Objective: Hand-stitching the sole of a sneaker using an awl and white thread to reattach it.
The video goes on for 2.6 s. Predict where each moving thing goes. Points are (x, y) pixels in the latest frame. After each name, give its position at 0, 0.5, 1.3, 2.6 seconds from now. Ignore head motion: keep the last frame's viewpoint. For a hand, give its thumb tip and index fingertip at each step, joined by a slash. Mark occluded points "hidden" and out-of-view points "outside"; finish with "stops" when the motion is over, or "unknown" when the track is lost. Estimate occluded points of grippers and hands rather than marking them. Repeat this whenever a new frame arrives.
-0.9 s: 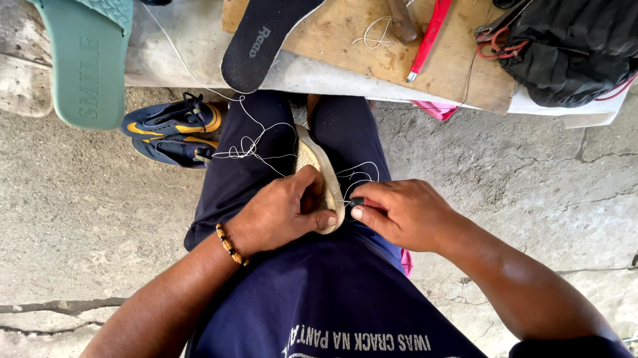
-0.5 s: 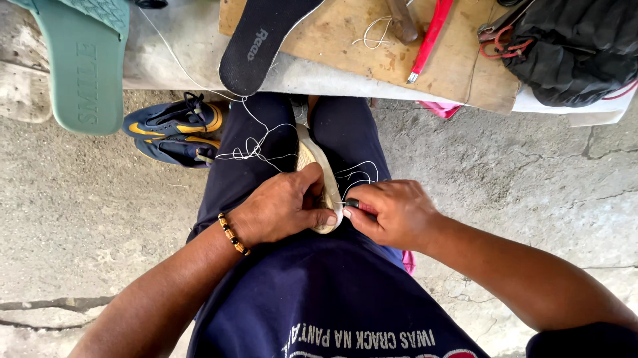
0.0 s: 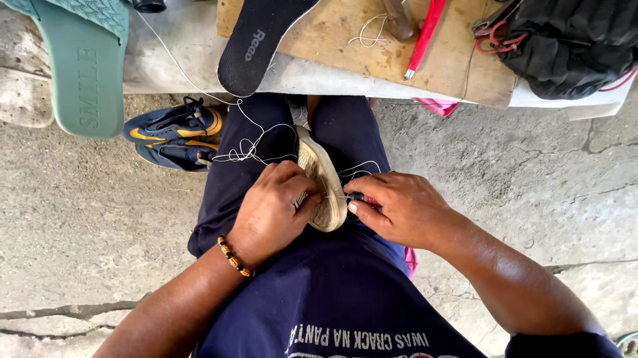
left hand: (319, 197)/(315, 190) (318, 196)/(315, 195) (297, 196)/(296, 188) (322, 217)/(328, 191)

